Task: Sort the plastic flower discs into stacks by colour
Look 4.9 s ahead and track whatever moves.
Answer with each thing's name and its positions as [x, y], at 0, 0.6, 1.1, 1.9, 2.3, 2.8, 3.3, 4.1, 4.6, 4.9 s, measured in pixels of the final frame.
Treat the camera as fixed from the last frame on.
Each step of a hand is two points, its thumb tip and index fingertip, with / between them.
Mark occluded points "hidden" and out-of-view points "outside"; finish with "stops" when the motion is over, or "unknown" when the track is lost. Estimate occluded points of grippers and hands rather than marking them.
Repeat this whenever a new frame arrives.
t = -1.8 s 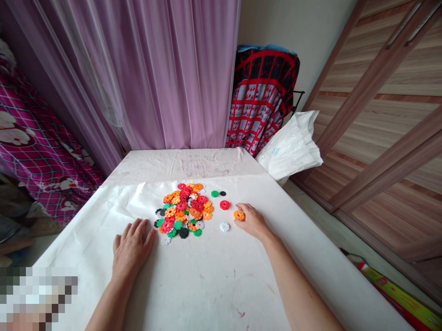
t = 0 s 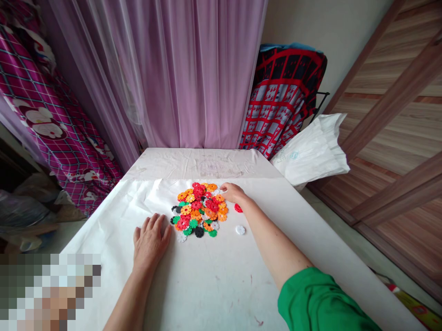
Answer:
orange flower disc: [220, 199] [221, 196] [259, 204] [255, 218] stops
right hand: [223, 197]/[220, 190] [221, 203]/[217, 193] [257, 211]/[255, 203] [253, 225]/[249, 213] [229, 194]/[233, 191] [228, 195]/[230, 193] [223, 206]/[221, 208] [211, 208]/[210, 212] [223, 211]/[220, 207] [222, 221]/[222, 214]

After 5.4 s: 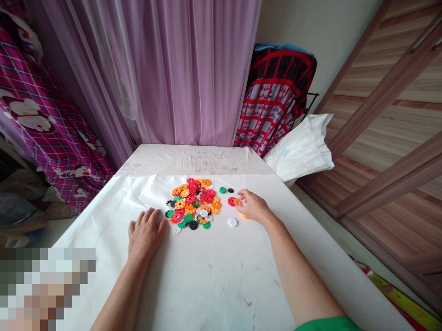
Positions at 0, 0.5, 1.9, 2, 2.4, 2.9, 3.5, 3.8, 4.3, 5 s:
orange flower disc: [238, 201] [247, 211] stops
orange flower disc: hidden hidden hidden hidden hidden [210, 219] [213, 214] [209, 232] [210, 235] [208, 237]
left hand: [162, 219]/[159, 211] [162, 218]/[159, 211] [171, 228]/[165, 216] [171, 228]/[165, 216] [171, 228]/[165, 216] [170, 228]/[166, 216] [170, 230]/[164, 217] stops
right hand: [238, 207]/[237, 195] [249, 214]/[244, 203] [217, 234]/[208, 231] [212, 228]/[206, 218] [200, 229]/[197, 221] [205, 231]/[198, 230] [210, 221]/[207, 219] [215, 225]/[210, 223] [210, 241]/[207, 229] [207, 243]/[207, 232]

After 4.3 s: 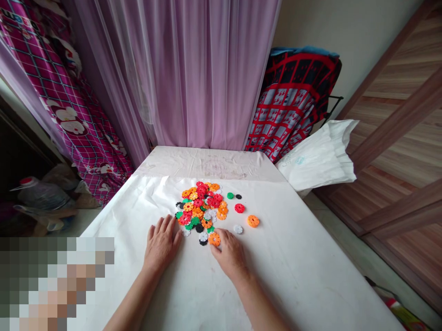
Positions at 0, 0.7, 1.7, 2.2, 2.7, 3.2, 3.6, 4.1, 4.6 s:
orange flower disc: [215, 239] [214, 240] [217, 239] [254, 219] stops
right hand: [215, 244]/[213, 232] [212, 246]/[213, 236] [217, 242]/[218, 228] [252, 222]/[259, 210] [251, 223]/[256, 210] [250, 223]/[255, 211] [232, 221]/[224, 218] [216, 223]/[213, 218] [209, 224]/[209, 219]

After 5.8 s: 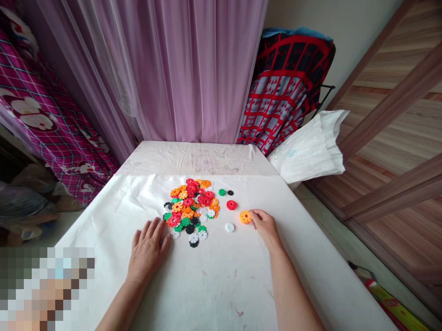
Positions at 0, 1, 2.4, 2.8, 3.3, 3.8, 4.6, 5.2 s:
orange flower disc: hidden [214, 208] [215, 206] [215, 204] [208, 209] [206, 227] [204, 226] [225, 218]
right hand: [250, 213]/[247, 214] [242, 221]/[241, 208] [214, 210]/[218, 206] [211, 211]/[216, 202] [213, 211]/[212, 204] [213, 230]/[212, 227] [201, 230]/[209, 222] [223, 220]/[225, 212]

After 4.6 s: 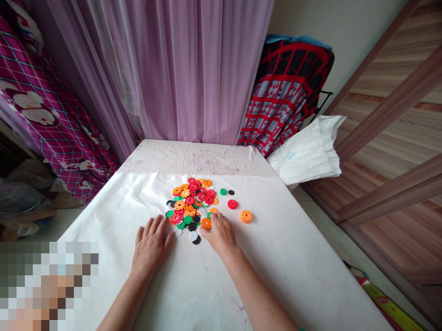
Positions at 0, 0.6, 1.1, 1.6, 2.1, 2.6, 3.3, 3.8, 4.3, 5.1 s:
orange flower disc: [206, 223] [226, 216] [247, 213] [247, 215] [246, 215] [246, 215] [246, 215] hidden hidden hidden
orange flower disc: [213, 211] [213, 211] [213, 211] [213, 211] [214, 212] [216, 213] [214, 223] [235, 213] [246, 214] [244, 213]
right hand: [203, 228]/[210, 220] [224, 218]/[226, 211] [248, 216]/[248, 211] [247, 217]/[247, 211] [214, 217]/[213, 210] [218, 213]/[215, 211] [216, 227]/[216, 217] [236, 214]/[231, 208] [249, 210]/[247, 210] [239, 212]/[242, 210]

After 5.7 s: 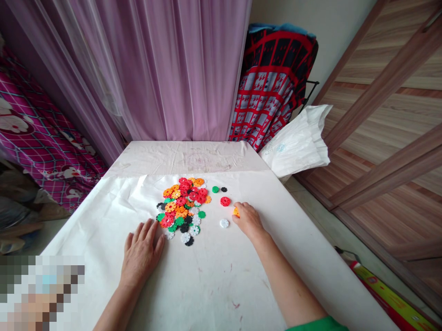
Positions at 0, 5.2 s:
orange flower disc: [237, 211] [246, 189]
right hand: [236, 215]/[234, 208] [247, 190]/[247, 191]

